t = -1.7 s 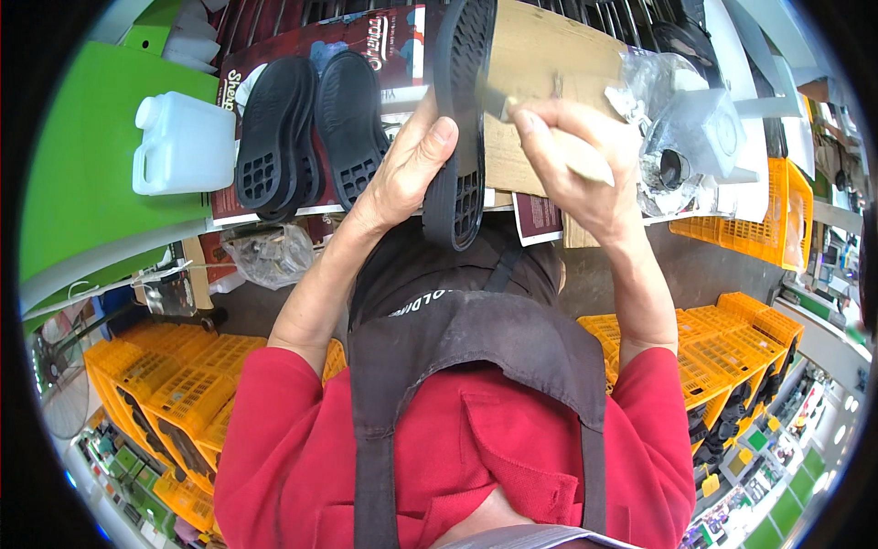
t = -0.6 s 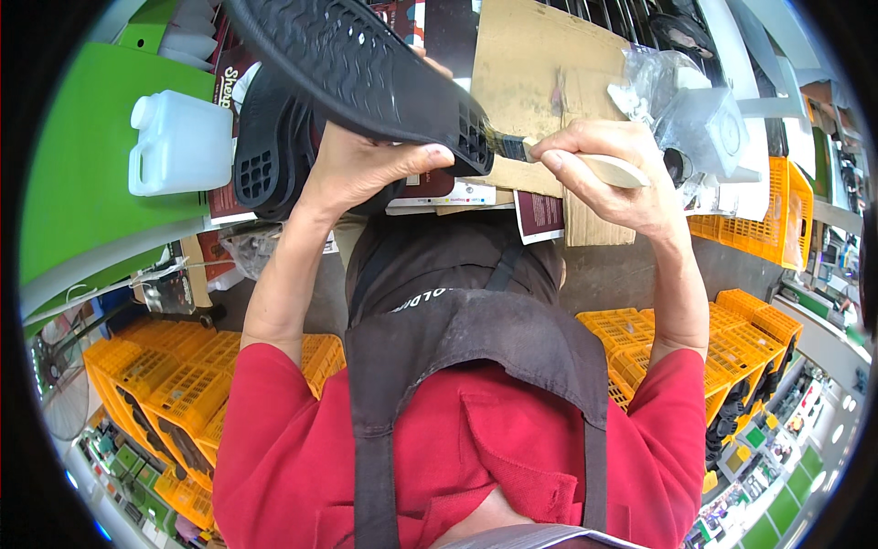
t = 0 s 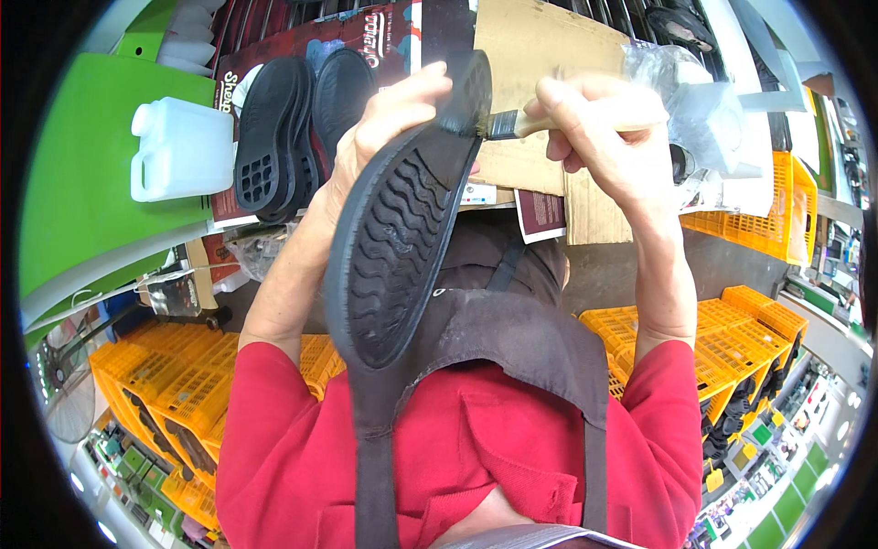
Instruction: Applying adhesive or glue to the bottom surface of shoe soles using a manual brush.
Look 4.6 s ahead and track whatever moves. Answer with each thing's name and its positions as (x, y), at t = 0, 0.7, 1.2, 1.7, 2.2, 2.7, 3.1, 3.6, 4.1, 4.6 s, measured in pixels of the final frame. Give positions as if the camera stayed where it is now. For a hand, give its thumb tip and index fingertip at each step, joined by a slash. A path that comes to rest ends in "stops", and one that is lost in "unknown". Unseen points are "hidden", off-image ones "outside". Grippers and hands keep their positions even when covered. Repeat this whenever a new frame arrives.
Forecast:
black rubber shoe sole: (418, 192) (420, 160) (417, 94) (454, 127) (460, 160) (460, 167) (461, 147) (446, 133) (454, 154) (461, 130)
wooden-handled glue brush: (556, 119) (526, 215) (575, 118) (559, 75) (521, 175) (583, 124) (555, 152) (474, 264) (537, 140) (686, 172)
left hand: (461, 158)/(430, 99) (442, 122)/(415, 93) (355, 88)/(440, 99) (399, 105)/(479, 122) (402, 111)/(474, 132) (425, 135)/(484, 157) (441, 138)/(477, 130) (397, 110)/(467, 135) (417, 134)/(470, 145) (405, 114)/(483, 114)
right hand: (537, 96)/(542, 131) (548, 151)/(527, 195) (612, 127)/(583, 111) (556, 81)/(547, 63) (544, 212)/(514, 192) (574, 137)/(568, 116) (552, 134)/(535, 146) (475, 299)/(456, 274) (527, 154)/(527, 128) (694, 188)/(679, 169)

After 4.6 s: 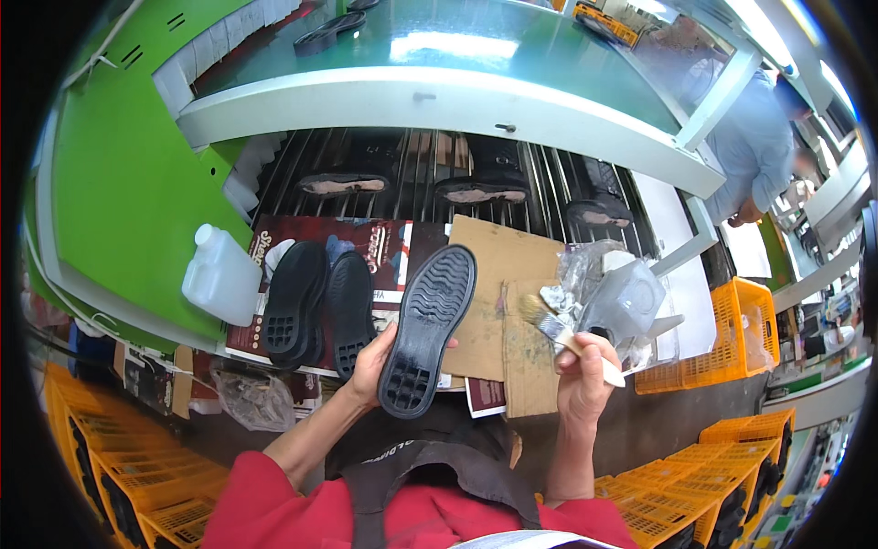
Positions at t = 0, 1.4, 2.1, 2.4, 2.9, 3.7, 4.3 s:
black rubber shoe sole: (428, 329) (504, 39) (504, 39) (504, 39) (504, 39) hidden hidden
black rubber shoe sole: (350, 310) (350, 302) (311, 289) (351, 277) (378, 267) (477, 336) (482, 343)
wooden-handled glue brush: (573, 343) (518, 341) (568, 351) (574, 354) (567, 356) (617, 345) (612, 375)
left hand: (391, 314)/(441, 319) (375, 349)/(341, 319) (353, 328)/(275, 252) (326, 296)/(344, 253) (348, 268)/(378, 261) (431, 320)/(479, 341) (473, 369)/(490, 329)
right hand: (580, 352)/(569, 342) (520, 345)/(516, 334) (564, 355)/(565, 348) (569, 358)/(572, 351) (557, 360)/(564, 349) (610, 336)/(611, 343) (613, 365)/(612, 367)

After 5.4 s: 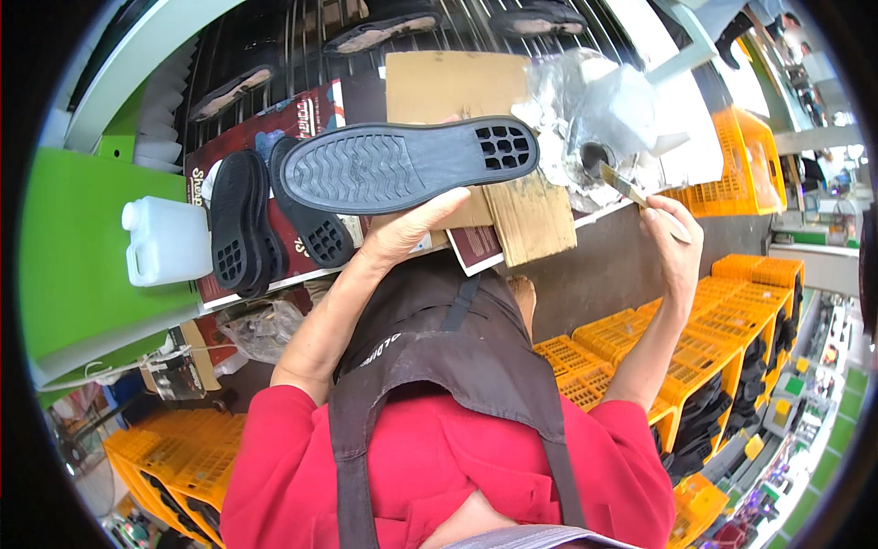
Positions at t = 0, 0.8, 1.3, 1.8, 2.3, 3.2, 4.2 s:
black rubber shoe sole: (409, 165) (418, 168) (420, 179) (419, 180) (427, 184) (443, 200) (425, 218)
wooden-handled glue brush: (642, 202) (561, 185) (534, 193) (490, 205) (460, 215) (439, 216) (481, 148)
left hand: (463, 192)/(446, 131) (484, 190)/(448, 113) (490, 197)/(455, 123) (487, 195)/(445, 123) (484, 199)/(456, 132) (493, 256)/(493, 240) (375, 189)/(449, 204)
right hand: (649, 211)/(649, 200) (559, 210)/(572, 188) (523, 208)/(537, 187) (478, 221)/(491, 196) (449, 232)/(456, 213) (436, 233)/(436, 207) (483, 154)/(476, 142)

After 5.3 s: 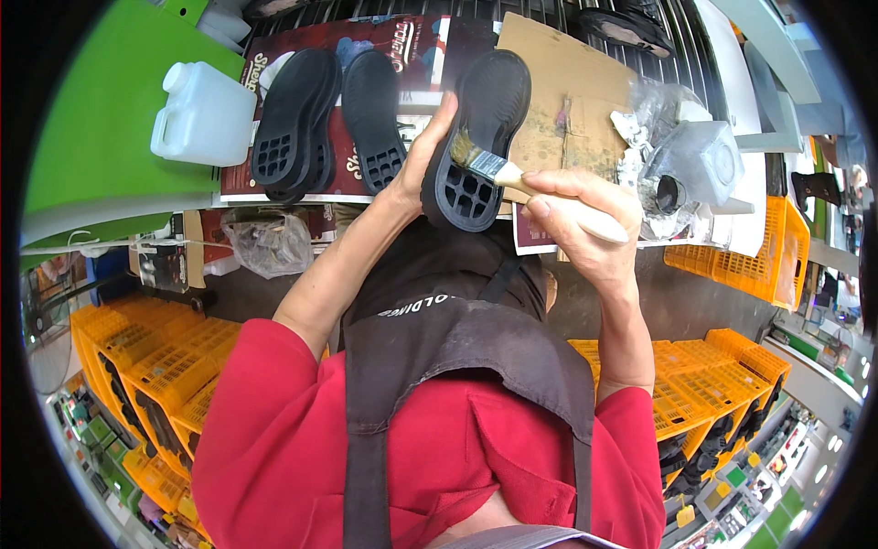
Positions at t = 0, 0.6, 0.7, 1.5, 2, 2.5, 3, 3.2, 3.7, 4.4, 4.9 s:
black rubber shoe sole: (480, 140) (485, 160) (488, 169) (488, 215) (482, 214) (493, 175) (480, 185) (478, 185) (471, 160) (467, 168) (468, 154)
wooden-handled glue brush: (535, 191) (534, 213) (534, 212) (516, 208) (563, 228) (623, 178) (576, 177) (604, 174) (545, 198) (594, 136) (531, 184)
left hand: (449, 94)/(504, 110) (474, 102)/(519, 123) (491, 111)/(527, 135) (513, 181)/(527, 219) (509, 180)/(529, 199) (473, 116)/(530, 142) (468, 122)/(511, 170) (467, 125)/(513, 163) (446, 116)/(490, 145) (441, 121)/(487, 145) (438, 107)/(486, 133)
right hand: (530, 206)/(530, 180) (545, 241)/(543, 222) (548, 250)/(545, 226) (556, 230)/(527, 205) (588, 247)/(568, 241) (618, 195)/(614, 171) (583, 205)/(570, 182) (599, 188)/(592, 167) (560, 204)/(552, 187) (591, 141)/(586, 126) (529, 212)/(515, 189)

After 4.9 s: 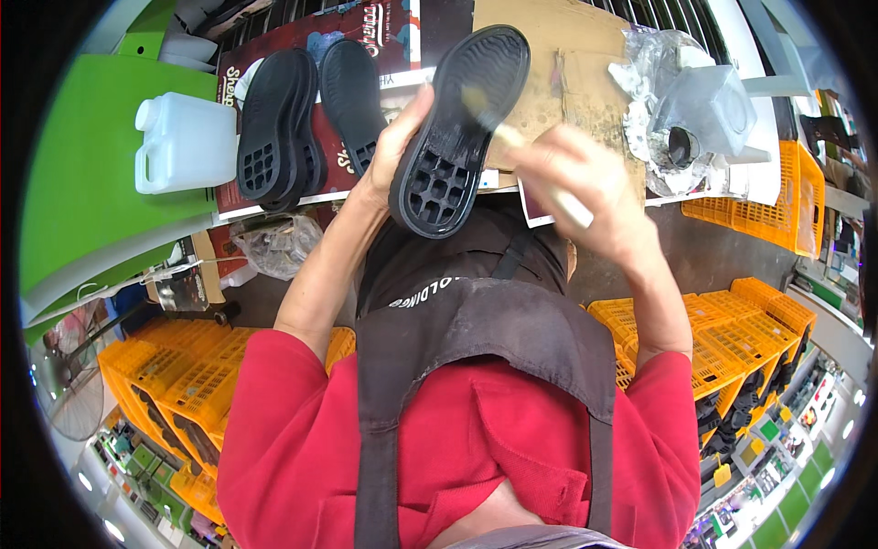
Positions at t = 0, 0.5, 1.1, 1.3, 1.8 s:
black rubber shoe sole: (458, 130) (465, 137) (445, 121) (452, 129) (451, 150)
wooden-handled glue brush: (528, 155) (555, 98) (505, 220) (550, 107) (529, 135)
left hand: (417, 87)/(474, 105) (435, 97)/(486, 114) (412, 88)/(465, 104) (407, 88)/(473, 110) (420, 95)/(473, 121)
right hand: (531, 185)/(511, 163) (565, 98)/(551, 105) (514, 232)/(500, 223) (551, 126)/(537, 103) (548, 174)/(519, 154)

